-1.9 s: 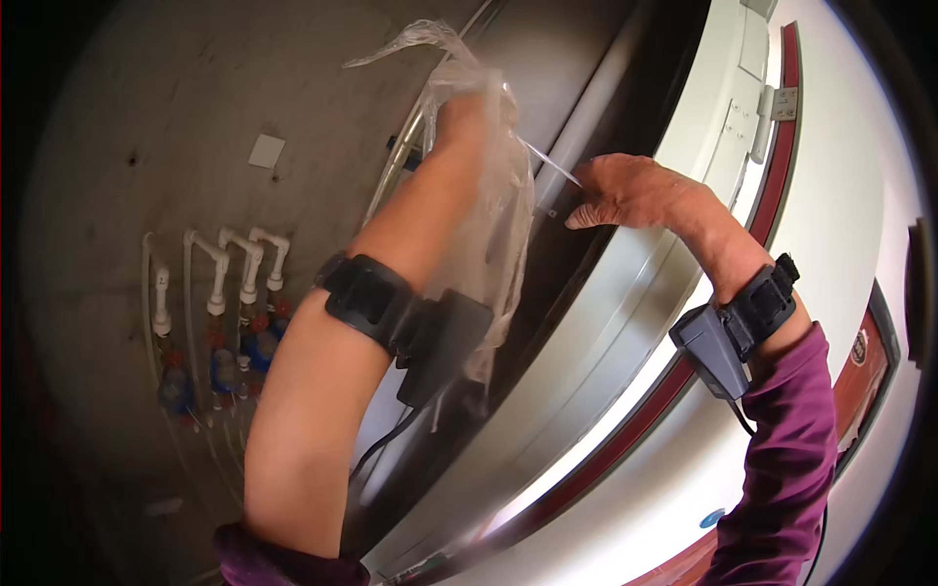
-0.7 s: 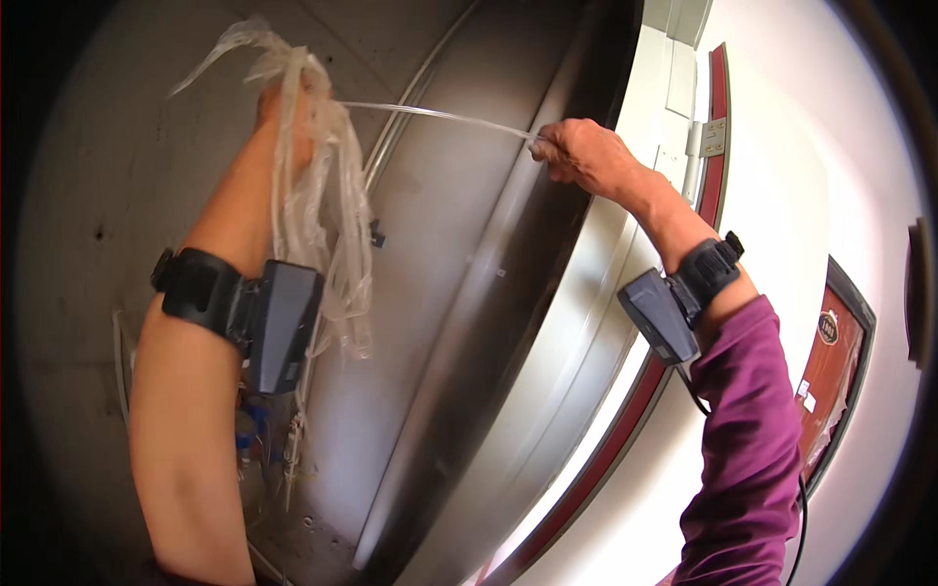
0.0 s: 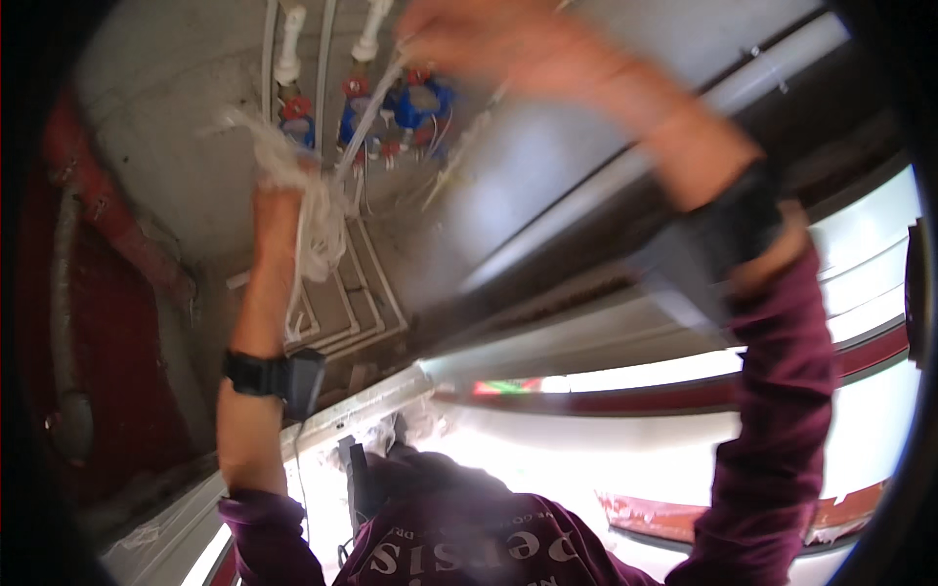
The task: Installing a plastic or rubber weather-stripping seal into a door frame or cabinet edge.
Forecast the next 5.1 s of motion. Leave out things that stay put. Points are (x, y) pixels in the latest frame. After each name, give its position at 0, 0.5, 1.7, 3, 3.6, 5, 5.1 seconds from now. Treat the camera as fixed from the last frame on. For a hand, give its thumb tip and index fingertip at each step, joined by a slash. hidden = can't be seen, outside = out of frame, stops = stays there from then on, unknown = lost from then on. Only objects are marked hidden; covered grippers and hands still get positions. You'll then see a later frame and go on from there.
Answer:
bundle of clear plastic film strips: (314, 205) (353, 418) (393, 440) hidden hidden hidden hidden
left hand: (310, 172)/(313, 171) (374, 422)/(375, 417) (385, 435)/(384, 425) (415, 371)/(418, 370) (418, 364)/(419, 362) (420, 358)/(418, 357) (413, 355)/(411, 355)
right hand: (407, 80)/(416, 71) (355, 416)/(352, 412) (391, 446)/(387, 431) (460, 541)/(460, 539) (458, 529)/(457, 529) (444, 519)/(442, 519) (445, 519)/(443, 519)

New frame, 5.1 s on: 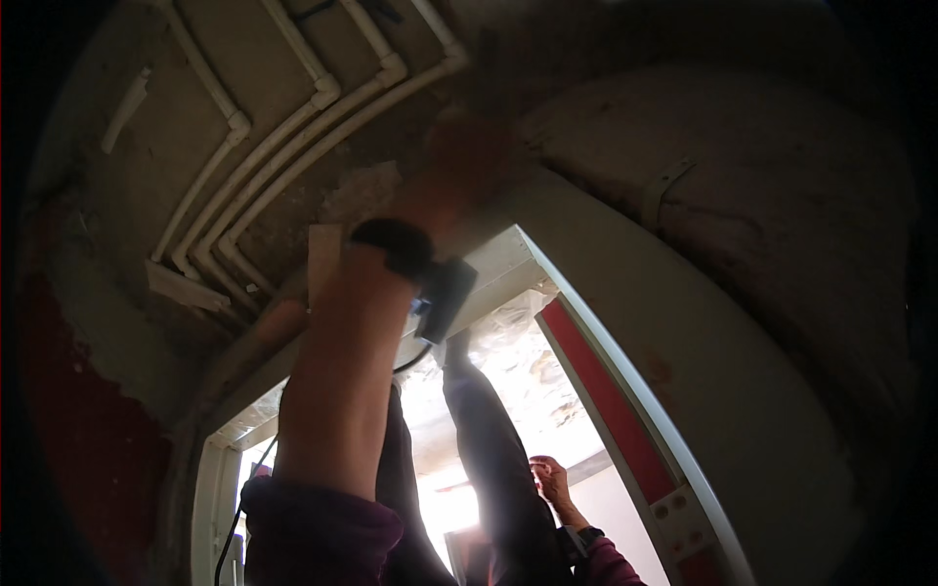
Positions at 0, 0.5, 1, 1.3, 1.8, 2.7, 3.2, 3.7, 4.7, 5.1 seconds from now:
small crumpled clear plastic film scrap: hidden (460, 205) (532, 152) (548, 173) (530, 177) hidden hidden (368, 460) hidden hidden
left hand: (496, 147)/(490, 143) (487, 141)/(467, 171) (540, 128)/(554, 142) (544, 118)/(545, 107) (540, 147)/(533, 124) (529, 164)/(525, 151) (185, 216)/(187, 214) (357, 442)/(363, 439) (406, 565)/(399, 561) outside
right hand: (534, 468)/(531, 460) (530, 456)/(527, 452) (528, 452)/(524, 448) (530, 451)/(525, 446) (528, 446)/(524, 441) (529, 436)/(525, 432) (533, 424)/(531, 417) (408, 457)/(406, 429) (366, 531)/(356, 522) outside

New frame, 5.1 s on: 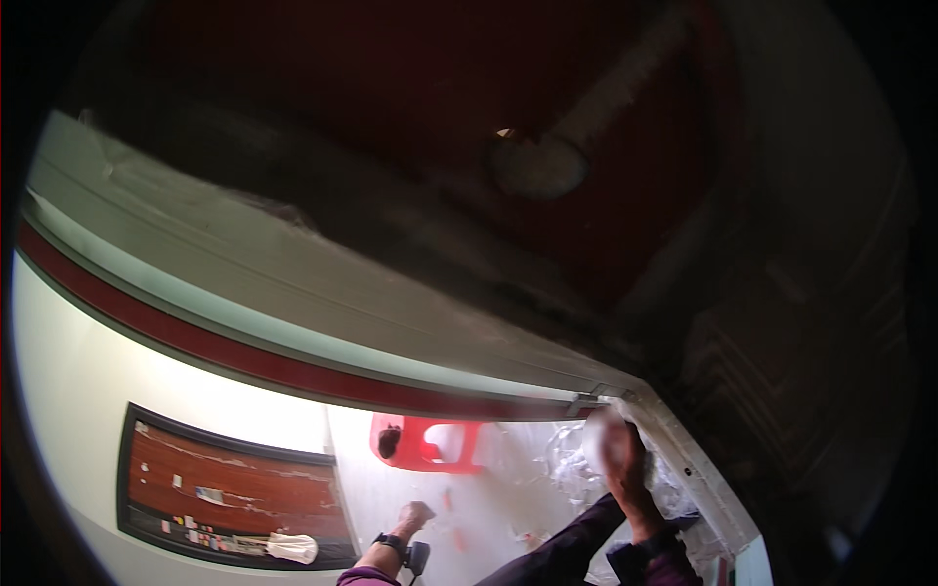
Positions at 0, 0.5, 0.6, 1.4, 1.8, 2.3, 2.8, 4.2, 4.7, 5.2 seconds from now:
long clear plastic film strip: (249, 212) (439, 213) (431, 196) (505, 175) (490, 82) (540, 198) (516, 184) (534, 294) (579, 390) (632, 417)
left hand: (433, 517)/(428, 518) (448, 524)/(448, 525) (450, 521)/(450, 521) (456, 468)/(460, 467) (475, 477)/(479, 479) (486, 475)/(491, 477) (484, 472)/(492, 473) (435, 481)/(439, 474) (413, 345)/(434, 321) (424, 320)/(458, 333)
right hand: (598, 443)/(607, 426) (481, 304)/(494, 273) (489, 298)/(496, 273) (613, 170)/(587, 147) (231, 158)/(249, 138) (338, 180)/(335, 150) (317, 185)/(325, 151) (406, 257)/(411, 263) (496, 355)/(498, 354) (485, 306)/(493, 245)

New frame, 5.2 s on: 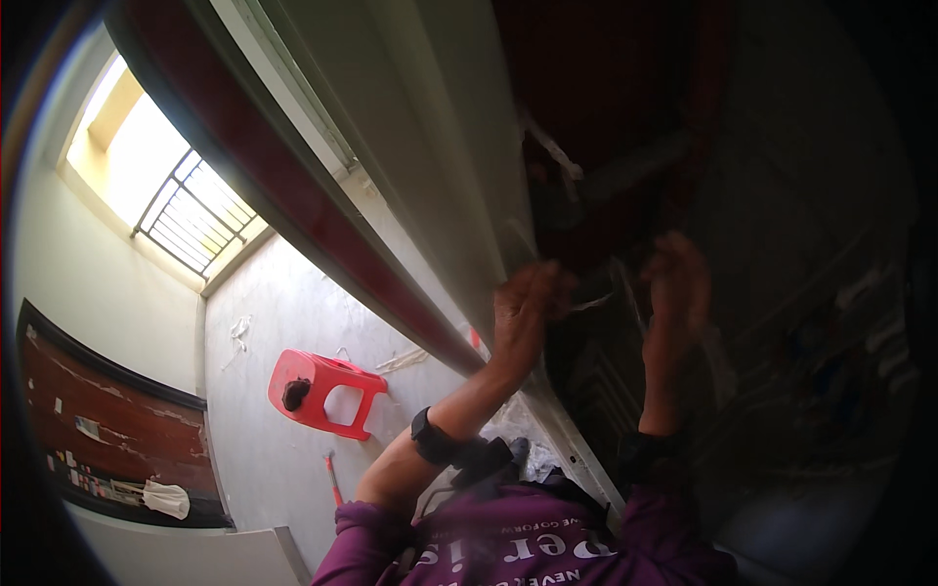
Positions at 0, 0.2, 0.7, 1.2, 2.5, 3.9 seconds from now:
long clear plastic film strip: (711, 352) (643, 340) (542, 327) (589, 335) (557, 308) (495, 275)
left hand: (550, 273)/(566, 291) (555, 279)/(571, 283) (577, 293)/(578, 278) (579, 286)/(591, 287) (552, 324)/(556, 302) (457, 217)/(470, 188)
right hand: (647, 278)/(656, 245) (550, 258)/(556, 224) (541, 247)/(543, 230) (547, 244)/(549, 229) (558, 228)/(549, 218) (501, 215)/(503, 197)

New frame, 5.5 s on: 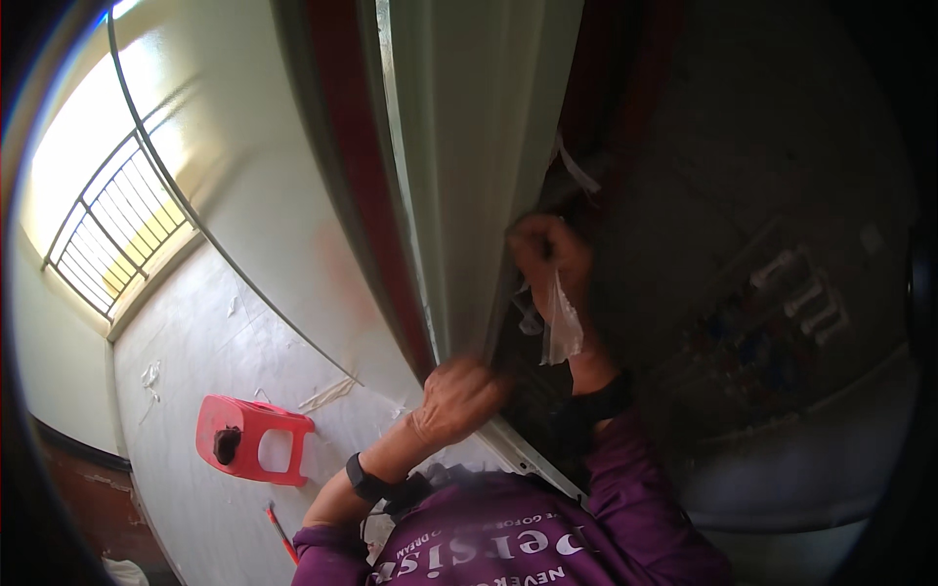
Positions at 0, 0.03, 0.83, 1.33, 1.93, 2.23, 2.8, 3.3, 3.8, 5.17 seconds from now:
long clear plastic film strip: (560, 322) (549, 325) (517, 346) (531, 328) (542, 352) (544, 372) (517, 330) (534, 323) (563, 323) (600, 297)
left hand: (493, 389)/(503, 382) (490, 393)/(500, 387) (448, 424)/(455, 416) (437, 422)/(439, 421) (411, 431)/(413, 434) (413, 432)/(414, 433) (425, 438)/(425, 438) (467, 433)/(466, 428) (517, 254)/(535, 262) (550, 259)/(567, 257)
right hand: (514, 241)/(520, 234) (514, 242)/(521, 236) (514, 263)/(526, 258) (520, 245)/(529, 235) (519, 259)/(524, 245) (521, 285)/(522, 273) (530, 262)/(530, 236) (544, 262)/(539, 255) (563, 262)/(559, 254) (571, 233)/(571, 238)

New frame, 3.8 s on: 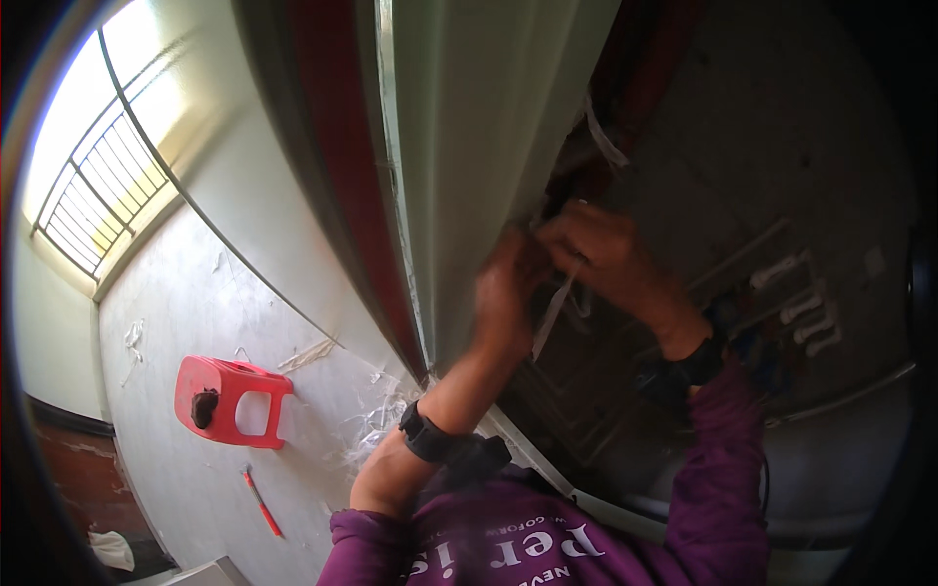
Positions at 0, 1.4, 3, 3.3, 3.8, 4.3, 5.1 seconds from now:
long clear plastic film strip: (553, 315) (593, 290) (631, 251) (582, 204) (585, 240) (617, 235) (568, 283)
left hand: (510, 235)/(529, 246) (545, 245)/(563, 243) (562, 242)/(555, 225) (535, 234)/(531, 230) (530, 230)/(531, 231) (522, 229)/(532, 238) (521, 238)/(538, 251)
right hand: (558, 250)/(556, 241) (570, 218)/(570, 224) (582, 150)/(562, 144) (530, 127)/(523, 110) (570, 150)/(547, 150) (579, 169)/(559, 164) (528, 229)/(513, 213)

